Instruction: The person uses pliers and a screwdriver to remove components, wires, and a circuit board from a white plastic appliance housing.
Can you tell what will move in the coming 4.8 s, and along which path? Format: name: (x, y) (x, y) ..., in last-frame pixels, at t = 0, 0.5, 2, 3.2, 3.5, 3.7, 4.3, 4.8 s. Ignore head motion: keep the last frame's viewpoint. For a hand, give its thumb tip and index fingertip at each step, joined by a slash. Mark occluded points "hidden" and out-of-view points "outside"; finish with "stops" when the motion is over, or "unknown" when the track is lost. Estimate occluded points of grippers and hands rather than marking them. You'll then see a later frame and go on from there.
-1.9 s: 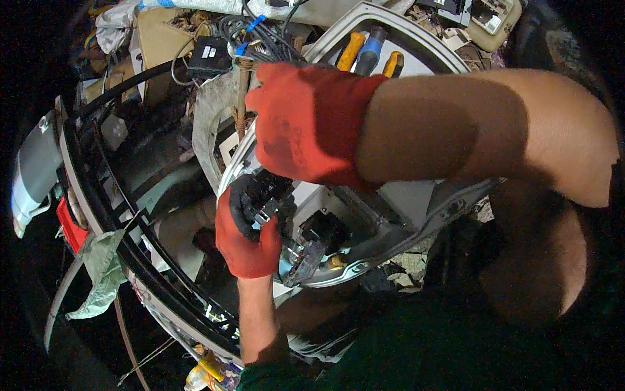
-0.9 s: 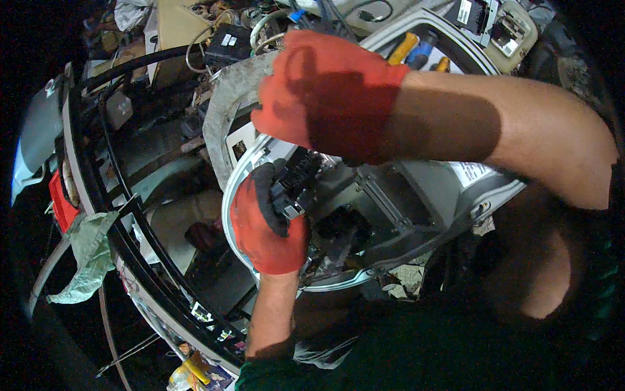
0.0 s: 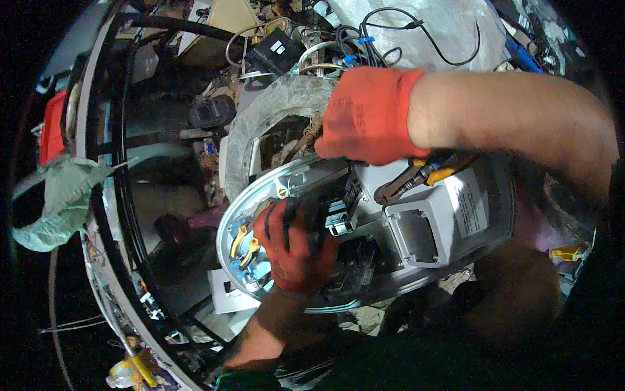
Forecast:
black cable bundle with blue ties: (363, 53) (369, 45) (363, 164) (363, 160) (357, 155) (348, 161) (356, 171) (349, 170)
small black box component: hidden hidden (308, 172) (298, 171) (292, 169) (293, 164) (286, 155) (288, 154)
left hand: (326, 234)/(305, 203) (337, 228)/(307, 202) (305, 169)/(296, 167) (284, 159)/(276, 149) (283, 160)/(276, 150) (285, 148)/(280, 137) (271, 166)/(270, 137) (269, 151)/(269, 131)
right hand: (362, 147)/(352, 144) (349, 128)/(325, 117) (324, 137)/(328, 120) (352, 132)/(344, 118) (345, 134)/(336, 119) (337, 143)/(329, 122) (330, 156)/(325, 141) (339, 160)/(324, 134)

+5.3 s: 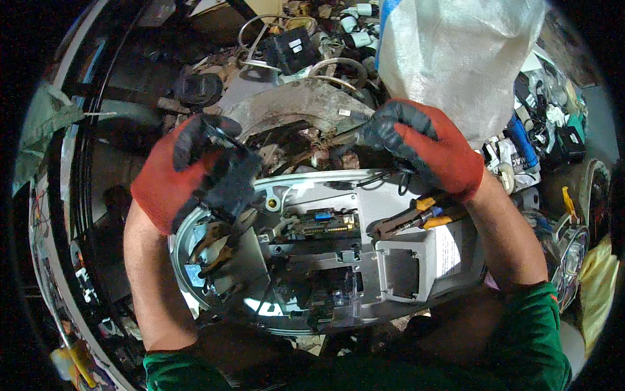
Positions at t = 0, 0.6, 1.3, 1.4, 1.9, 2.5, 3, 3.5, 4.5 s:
black cable bundle with blue ties: (395, 168) (489, 169) outside outside (484, 386) outside (276, 388) (327, 389) outside
small black box component: (232, 183) (229, 257) (241, 376) hidden hidden hidden hidden hidden hidden
left hand: (208, 151)/(209, 132) (253, 248)/(224, 178) outside/(420, 356) outside/(420, 375) outside/(426, 369) (182, 385)/(280, 379) (156, 362)/(183, 332) outside/(259, 359) outside
right hand: (397, 128)/(384, 115) (534, 59)/(478, 46) unknown

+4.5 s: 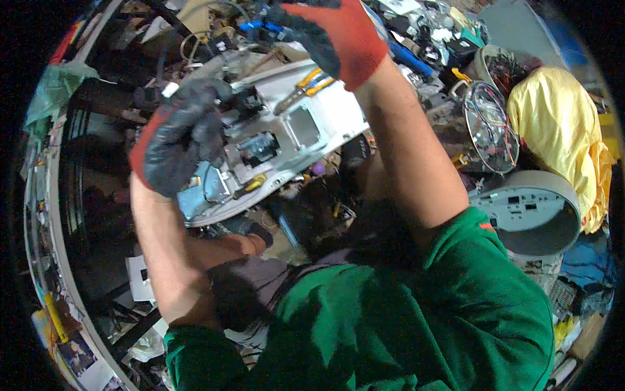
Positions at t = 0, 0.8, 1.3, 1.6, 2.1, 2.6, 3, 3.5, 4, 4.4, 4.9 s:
black cable bundle with blue ties: (264, 22) (311, 91) (320, 124) (273, 126) (274, 39) (277, 15) (266, 24) (253, 28) (250, 34) (172, 79) (186, 95)
left hand: (198, 96)/(226, 93) (254, 87)/(276, 74) (274, 115)/(315, 112) (247, 107)/(291, 100) (235, 100)/(270, 90) (199, 97)/(230, 81) (172, 94)/(198, 78) (138, 101)/(160, 78) (200, 91)/(172, 69) (178, 70)/(188, 62) (196, 107)/(196, 93)
right hand: (279, 10)/outside (289, 17)/(277, 4) (300, 12)/outside (296, 22)/(289, 4) (297, 25)/(293, 13) (291, 33)/(281, 13) (281, 44)/(269, 22) (270, 52)/(262, 25) (262, 57)/(264, 29) (235, 77)/(232, 61) (292, 41)/(278, 36)

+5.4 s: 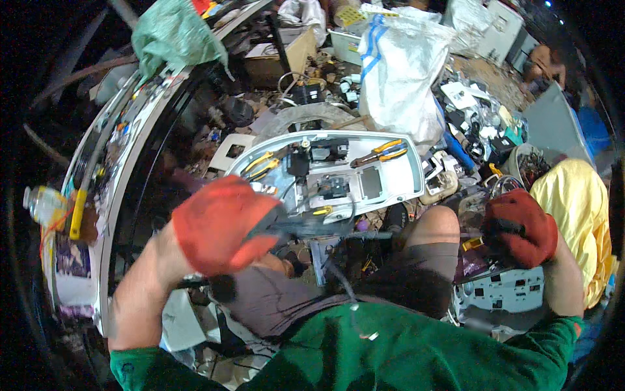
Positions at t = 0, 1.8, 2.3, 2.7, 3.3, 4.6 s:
black cable bundle with blue ties: (312, 230) (276, 266) (290, 266) (291, 281) (288, 283) (303, 284)
left hand: (262, 241)/(271, 208) (274, 287)/(288, 273) (255, 290)/(276, 269) (246, 321)/(283, 278) (254, 315)/(275, 281) (172, 259)/(177, 237)
right hand: (494, 247)/(481, 222) (460, 278)/(446, 260) (460, 277)/(447, 264) (453, 273)/(439, 261) (438, 260)/(430, 234) (325, 294)/(319, 265)

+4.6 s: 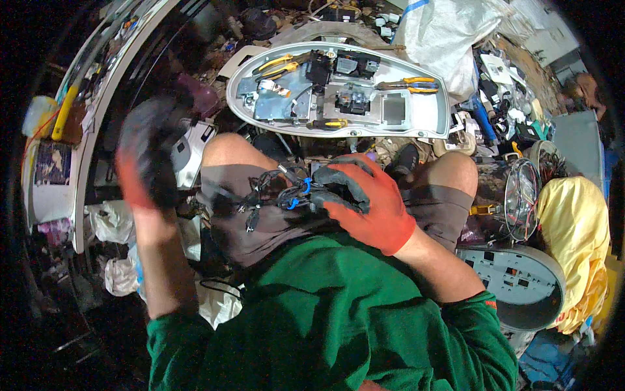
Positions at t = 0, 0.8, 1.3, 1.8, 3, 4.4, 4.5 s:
black cable bundle with blue ties: (303, 191) (281, 40) (309, 55) (314, 50) (331, 61) (342, 63) (344, 63)
large yellow-handled cutting pliers: (406, 85) (406, 85) (400, 88) (398, 66) (355, 74) (431, 75) (422, 80)
left hand: (151, 143)/(163, 119) (244, 3)/outside (284, 25)/(320, 16) (290, 25)/(307, 15) (318, 39)/(333, 30) (329, 49)/(329, 33) (329, 48)/(328, 31)
right hand: (328, 208)/(328, 169) (436, 74)/(428, 56) (424, 88)/(414, 74) (417, 68)/(417, 57) (373, 91)/(377, 64) (435, 77)/(411, 66) (426, 79)/(399, 71)

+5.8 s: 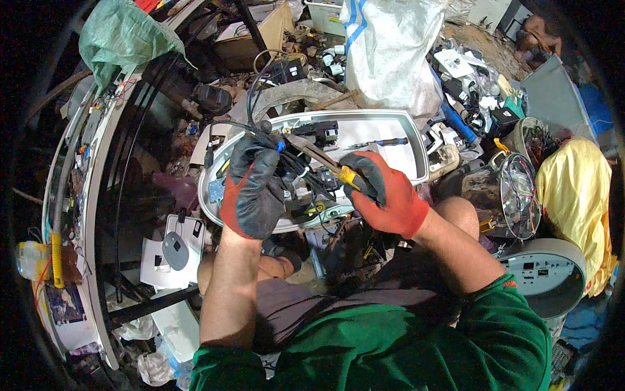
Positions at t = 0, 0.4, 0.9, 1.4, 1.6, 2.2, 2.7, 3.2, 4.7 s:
black cable bundle with blue ties: (296, 164) (305, 178) (297, 182) (271, 177) (281, 173) (286, 173) (286, 171) (297, 175) (301, 185)
large yellow-handled cutting pliers: (334, 168) (338, 156) (327, 182) (360, 148) (342, 155) (329, 172) (334, 171) (334, 179) (328, 178)
left hand: (267, 156)/(265, 131) (282, 161)/(284, 138) (275, 167)/(284, 145) (246, 157)/(245, 132) (252, 157)/(253, 132) (259, 157)/(260, 133) (270, 155)/(270, 134) (283, 154)/(281, 137) (271, 152)/(280, 132)
right hand: (356, 195)/(351, 157) (355, 185)/(355, 156) (348, 208)/(331, 181) (367, 184)/(356, 155) (360, 194)/(349, 167) (347, 208)/(342, 178) (346, 198)/(353, 157) (342, 207)/(343, 176) (323, 202)/(321, 185)

